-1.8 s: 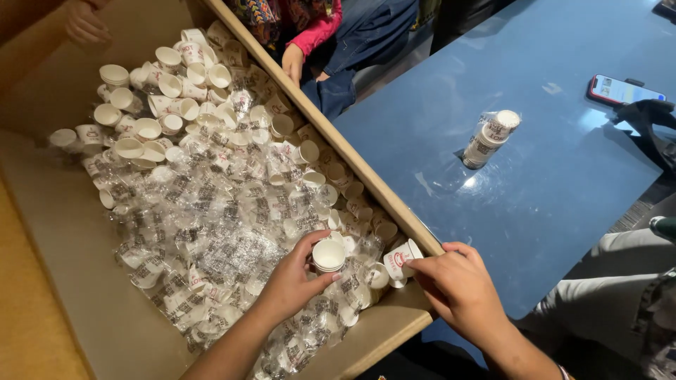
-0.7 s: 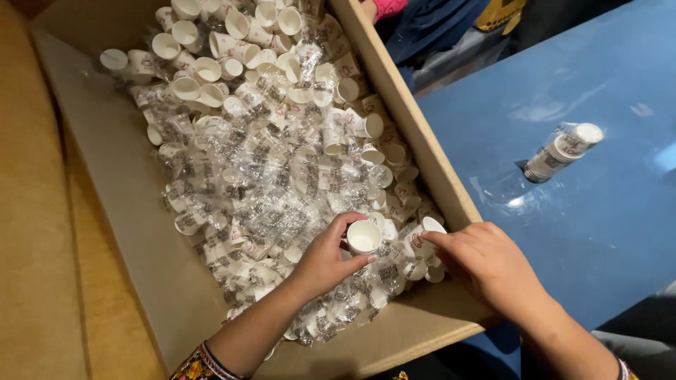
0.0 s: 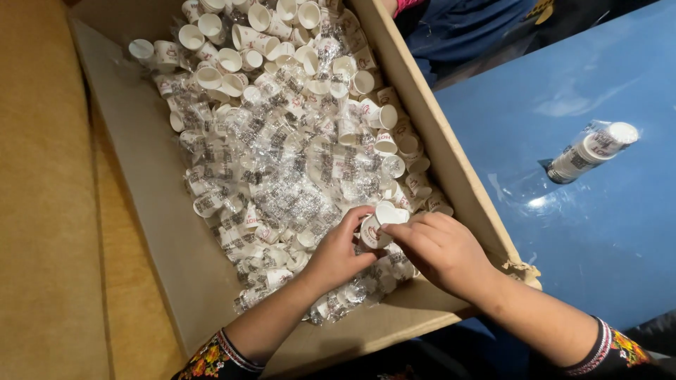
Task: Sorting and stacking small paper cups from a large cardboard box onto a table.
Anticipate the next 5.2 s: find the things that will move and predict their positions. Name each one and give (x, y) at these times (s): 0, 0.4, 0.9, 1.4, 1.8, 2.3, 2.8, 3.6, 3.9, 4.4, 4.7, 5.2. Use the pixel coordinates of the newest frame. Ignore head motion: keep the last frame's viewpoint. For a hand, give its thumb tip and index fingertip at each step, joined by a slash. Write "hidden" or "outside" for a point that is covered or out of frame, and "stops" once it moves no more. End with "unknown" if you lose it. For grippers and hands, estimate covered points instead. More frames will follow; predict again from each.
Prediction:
stack of white paper cups: (373, 233) (375, 253) (367, 259) (367, 262) (343, 230) (344, 219) (341, 227) (359, 252) (363, 258) (366, 269) (397, 302) (394, 301)
large cardboard box of cups: (280, 153) (280, 153) (280, 153) (300, 178) (303, 168) (317, 168) (311, 170) (312, 178) (305, 181) (300, 173) (301, 175) (285, 170)
white paper cup with red print: (387, 220) (378, 244) (368, 255) hidden hidden hidden hidden hidden hidden hidden hidden hidden
left hand: (379, 256)/(373, 206) (386, 273)/(384, 220) (379, 283)/(363, 255) (374, 295)/(369, 258) (363, 265)/(346, 224) (358, 253)/(345, 212) (356, 258)/(344, 216) (369, 287)/(366, 243) (370, 290)/(368, 247) (370, 302)/(374, 243) (387, 327)/(415, 280) (376, 323)/(410, 286)
right hand: (405, 247)/(390, 224) (413, 259)/(386, 233) (419, 335)/(410, 268) (441, 305)/(443, 298) (448, 321)/(449, 316) (436, 313)/(435, 309) (453, 303)/(442, 288) (454, 312)/(447, 278) (452, 313)/(446, 274) (443, 299)/(440, 264) (437, 294)/(437, 261) (441, 299)/(444, 268)

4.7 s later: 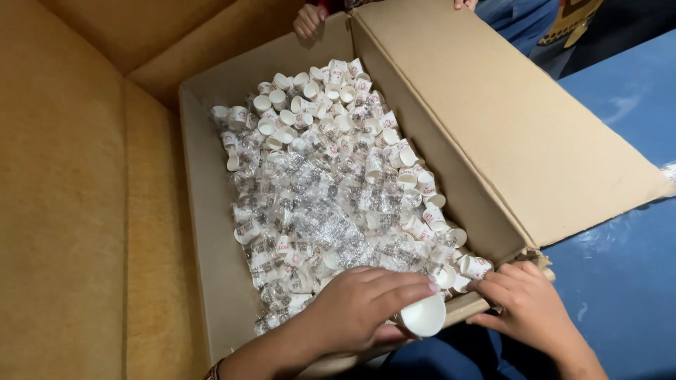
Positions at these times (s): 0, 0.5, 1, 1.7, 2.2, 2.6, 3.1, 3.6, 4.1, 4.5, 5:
stack of white paper cups: (419, 312) (415, 310) (413, 323) (412, 310) (410, 307) (406, 302) (401, 302) (392, 298) (384, 299) (398, 315) (395, 303)
large cardboard box of cups: (333, 206) (320, 200) (319, 204) (320, 199) (324, 199) (322, 195) stops
plastic-wrapped sleeve of cups: (670, 177) (670, 177) (670, 177) (670, 177) (670, 177) (670, 177) (670, 177) outside outside (661, 214) outside
left hand: (412, 339)/(433, 289) (402, 334)/(427, 293) (397, 335)/(423, 304) (405, 334)/(427, 294) (398, 330)/(420, 285) (394, 325)/(418, 282) (396, 322)/(415, 284) (386, 323)/(406, 282) (376, 320)/(396, 278) (388, 335)/(411, 297) (392, 329)/(408, 285)
right hand: (475, 320)/(470, 285) (478, 324)/(477, 290) (473, 323)/(475, 288) (478, 315)/(477, 280) (482, 309)/(478, 276) (476, 312)/(475, 277) (595, 211)/(617, 201) outside outside (658, 239)/outside (637, 229)/outside

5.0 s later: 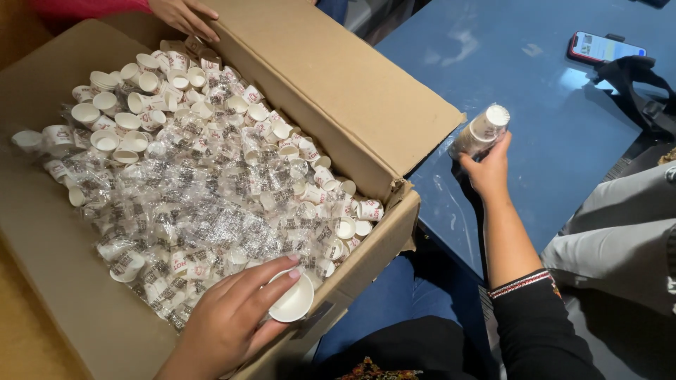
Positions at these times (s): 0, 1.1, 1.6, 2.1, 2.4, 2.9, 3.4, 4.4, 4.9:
stack of white paper cups: (288, 296) (262, 265) (257, 256) (273, 241) (262, 231) (252, 228) (268, 242) (284, 254) (289, 257)
plastic-wrapped sleeve of cups: (481, 132) (429, 155) stops
white paper cup with red print: hidden hidden hidden hidden hidden (277, 173) (266, 210) hidden hidden
left hand: (294, 321)/(294, 274) (271, 282)/(256, 240) (270, 275)/(250, 237) (288, 259)/(265, 224) (280, 247)/(254, 216) (266, 242)/(241, 208) (279, 262)/(271, 217) (291, 276)/(286, 234) (295, 281)/(290, 238)
right hand: (462, 154)/(495, 128) (329, 191)/(330, 189) (330, 242)/(334, 235) (321, 225)/(323, 217) (313, 202)/(313, 196) (285, 164)/(280, 158) (272, 214)/(263, 211) (348, 248)/(348, 242) (346, 229)/(351, 226)

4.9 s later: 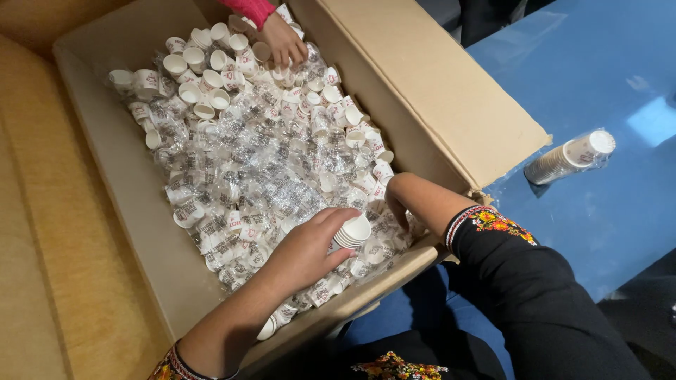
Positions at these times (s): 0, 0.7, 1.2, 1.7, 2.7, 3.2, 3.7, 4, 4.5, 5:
stack of white paper cups: (352, 231) (352, 234) (356, 234) (355, 232) (351, 228) (354, 230) (317, 196) (315, 190) (406, 191) (418, 209)
left hand: (353, 255)/(356, 213) (355, 257)/(359, 214) (357, 257)/(362, 214) (357, 256)/(361, 212) (355, 253)/(342, 186) (357, 254)/(346, 186) (329, 212)/(291, 158) (331, 208)/(309, 167) (330, 217)/(324, 200) (308, 232)/(307, 220)
right hand: (392, 223)/(396, 221) (393, 232)/(396, 227) (391, 241)/(398, 232) (371, 237)/(379, 233) (391, 194)/(383, 199) (380, 184)/(384, 176) (331, 188)/(333, 180) (328, 226)/(310, 167) (393, 208)/(411, 180) (403, 221)/(427, 188)

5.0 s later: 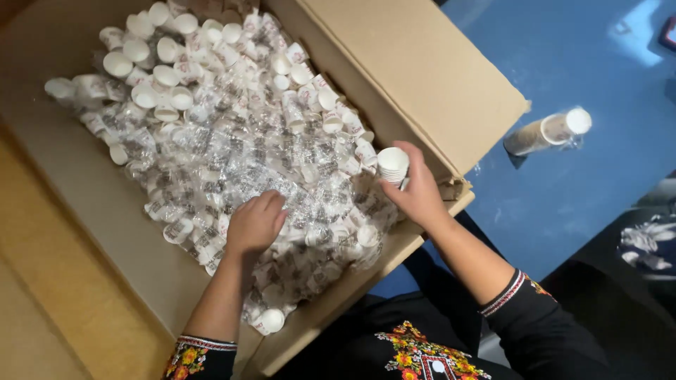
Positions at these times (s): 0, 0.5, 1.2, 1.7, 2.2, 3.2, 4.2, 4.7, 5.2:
stack of white paper cups: (393, 167) (403, 143) (395, 150) (389, 156) (383, 155) (376, 160) (379, 157) (376, 151) (372, 160)
white paper cup with red print: hidden hidden (355, 157) (346, 148) (374, 146) hidden hidden hidden hidden
white paper cup with red print: hidden hidden hidden hidden hidden (355, 167) (367, 152) (374, 148) hidden
left hand: (286, 211)/(282, 199) (339, 191)/(340, 177) (353, 165)/(350, 153) (341, 148)/(333, 139) (368, 156)/(365, 146) (356, 177)/(357, 166) (366, 168)/(365, 161) (347, 154)/(348, 141) (382, 188)/(378, 179)
right hand: (380, 182)/(399, 143) (391, 156)/(412, 123) (388, 165)/(403, 131) (389, 173)/(393, 136) (383, 175)/(391, 129) (376, 178)/(371, 146) (375, 172)/(386, 128) (373, 174)/(371, 135) (371, 183)/(369, 141)

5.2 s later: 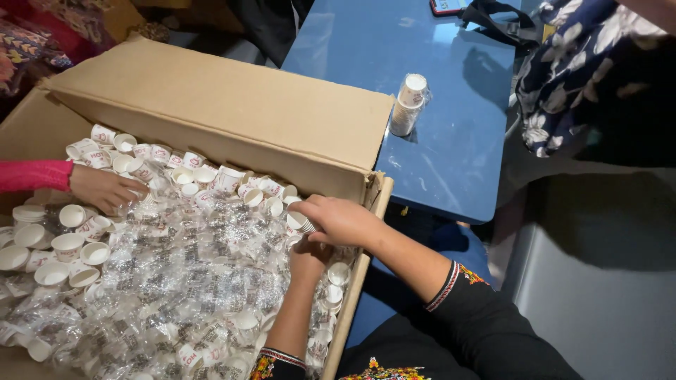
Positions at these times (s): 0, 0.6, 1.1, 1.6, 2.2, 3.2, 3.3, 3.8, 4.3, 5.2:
stack of white paper cups: (301, 222) (301, 224) (302, 218) (307, 204) (301, 227) (298, 223) (297, 223) (299, 223) (306, 215) (307, 202)
white paper cup with red print: hidden hidden hidden (285, 220) (290, 233) hidden hidden hidden hidden hidden
white paper cup with red print: hidden hidden hidden hidden hidden hidden hidden hidden (271, 217) (303, 192)
left hand: (331, 240)/(324, 234) (339, 245)/(327, 224) (326, 238)/(325, 224) (293, 230)/(273, 211) (310, 235)/(285, 210) (327, 232)/(324, 224) (319, 231)/(312, 220) (304, 232)/(301, 229) (269, 229)/(264, 221) (311, 226)/(301, 209)
right hand: (311, 242)/(290, 208) (315, 244)/(292, 213) (313, 241)/(293, 206) (316, 222)/(305, 188) (322, 235)/(294, 210) (311, 241)/(289, 204) (311, 244)/(289, 206) (313, 246)/(291, 208) (314, 236)/(298, 177) (307, 226)/(306, 173)

